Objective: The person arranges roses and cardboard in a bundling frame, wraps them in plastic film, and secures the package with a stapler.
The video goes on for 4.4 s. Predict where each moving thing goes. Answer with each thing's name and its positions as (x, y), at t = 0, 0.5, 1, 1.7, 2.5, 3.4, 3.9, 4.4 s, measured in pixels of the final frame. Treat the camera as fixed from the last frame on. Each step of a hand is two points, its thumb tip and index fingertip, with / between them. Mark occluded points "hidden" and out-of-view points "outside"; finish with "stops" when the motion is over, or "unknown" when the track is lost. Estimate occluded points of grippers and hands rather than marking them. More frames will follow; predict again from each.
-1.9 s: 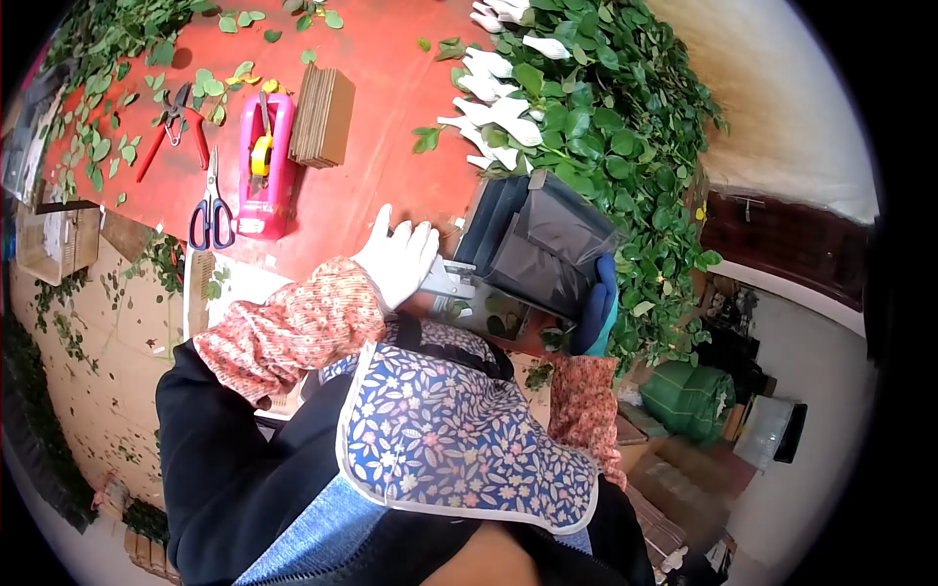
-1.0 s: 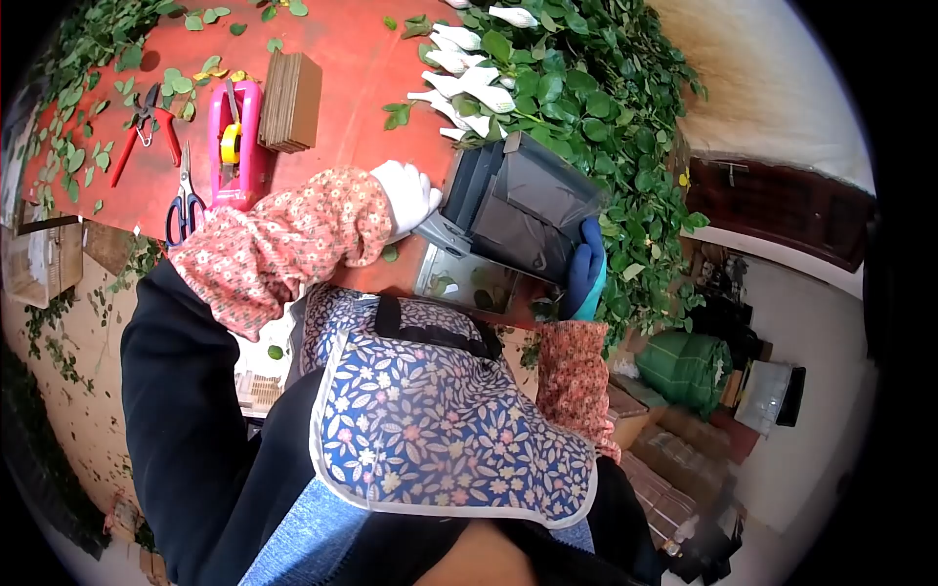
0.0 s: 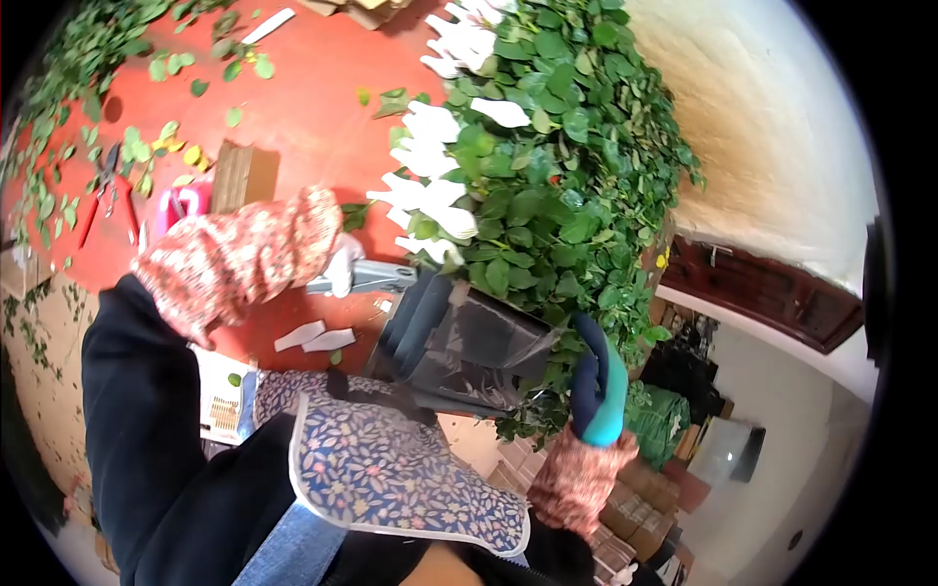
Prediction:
silver plier stapler: (369, 275) (374, 294) (384, 284) (404, 288) (514, 398) (494, 363) (510, 386) (527, 386)
black wrapper with clear plastic film: (472, 340) (472, 340) (472, 340) (472, 340) (532, 355) (493, 333) (507, 349) (523, 339)
left hand: (431, 231)/(457, 230) (344, 324)/(362, 311) (350, 319)/(360, 309) (398, 311)/(382, 315) (517, 438)/(517, 359) (475, 373)/(473, 345) (497, 394)/(490, 367) (498, 404)/(497, 365)
right hand: (580, 357)/(584, 329) (509, 286)/(497, 269) (531, 276)/(518, 254) (610, 361)/(611, 313) (476, 445)/(535, 403) (549, 367)/(560, 350) (559, 384)/(566, 374) (507, 427)/(515, 386)

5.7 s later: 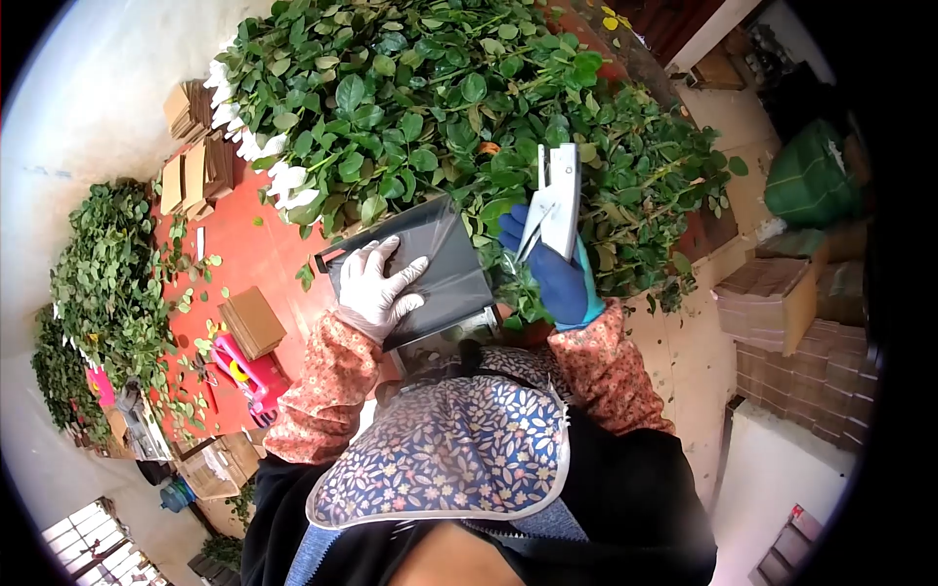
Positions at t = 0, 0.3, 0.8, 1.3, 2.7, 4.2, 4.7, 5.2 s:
silver plier stapler: (554, 202) (529, 221) (518, 261) (514, 259) hidden (336, 347) stops
black wrapper with clear plastic film: (416, 270) (418, 268) (421, 269) (424, 273) (408, 301) (402, 285) (399, 275) (406, 277)
left hand: (425, 301)/(425, 260) (425, 300)/(425, 262) (419, 297)/(416, 261) (419, 299)/(416, 261) (331, 331)/(315, 323) (510, 280)/(506, 280) (513, 271)/(502, 267) (246, 391)/(239, 396)
right hand: (540, 244)/(539, 198) (523, 269)/(507, 237) (525, 294)/(528, 273) (516, 287)/(521, 265) (488, 191)/(474, 198) (527, 252)/(514, 240) (525, 253)/(510, 243) (521, 276)/(490, 249)

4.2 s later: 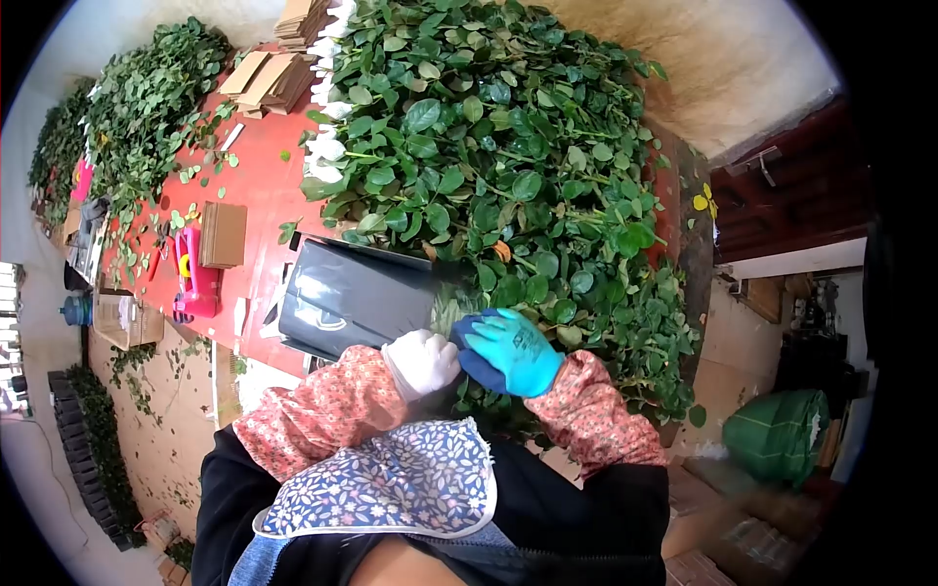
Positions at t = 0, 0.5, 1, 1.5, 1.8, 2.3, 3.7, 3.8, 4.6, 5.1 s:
black wrapper with clear plastic film: (361, 300) (365, 290) (367, 298) (367, 298) (367, 298) (367, 298) (371, 294) (355, 310) stops
strip of clear tape: hidden hidden hidden (184, 388) (188, 380) (215, 387) (442, 348) (432, 357) (423, 382) (420, 370)
left hand: (443, 364)/(439, 363) (448, 362)/(442, 353) (184, 292)/(177, 292) (170, 361)/(174, 359) (190, 421)/(195, 424) (237, 417)/(237, 418) (425, 415)/(427, 417) (422, 415)/(424, 416) (416, 397)/(418, 397) (419, 380)/(418, 379)
right hand: (468, 357)/(466, 340) (467, 357)/(461, 341) (431, 395)/(423, 359) (199, 400)/(192, 389) (187, 337)/(194, 337) (204, 345)/(202, 344) (461, 287)/(462, 280) (455, 301)/(450, 287) (458, 406)/(456, 395) (448, 400)/(447, 390)

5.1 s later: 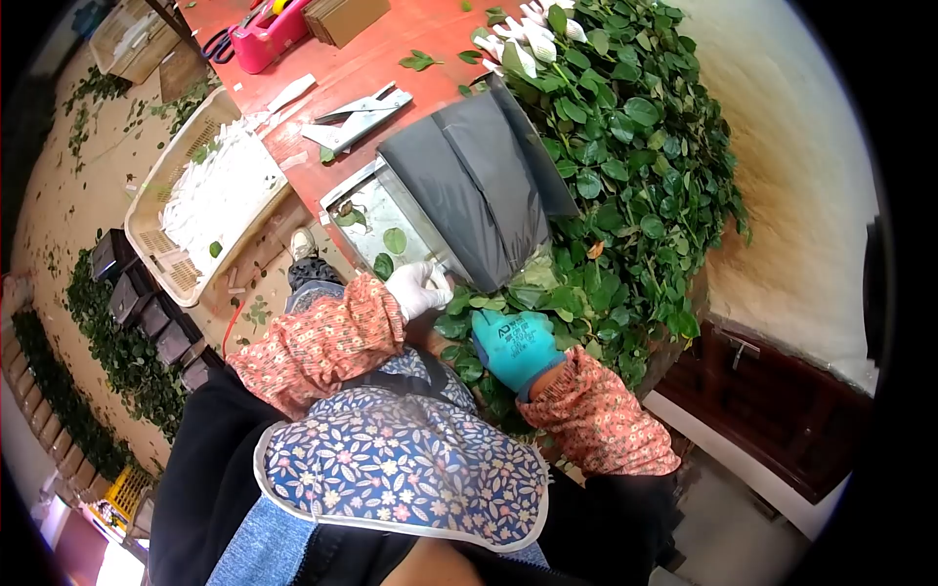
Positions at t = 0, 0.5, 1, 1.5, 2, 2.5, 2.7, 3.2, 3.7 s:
left hand: (446, 293)/(446, 291) (455, 293)/(431, 267) (462, 284)/(434, 255) (439, 279)/(439, 262) (365, 249)/(400, 240) (341, 264)/(361, 264) (305, 220)/(395, 252) (288, 247)/(346, 170) (205, 119)/(259, 55)
right hand: (482, 334)/(485, 323) (479, 335)/(484, 324) (478, 335)/(480, 322) (460, 326)/(465, 318) (451, 319)/(463, 317) (422, 347)/(424, 320) (427, 343)/(422, 319) (378, 314)/(379, 286) (290, 266)/(301, 244)

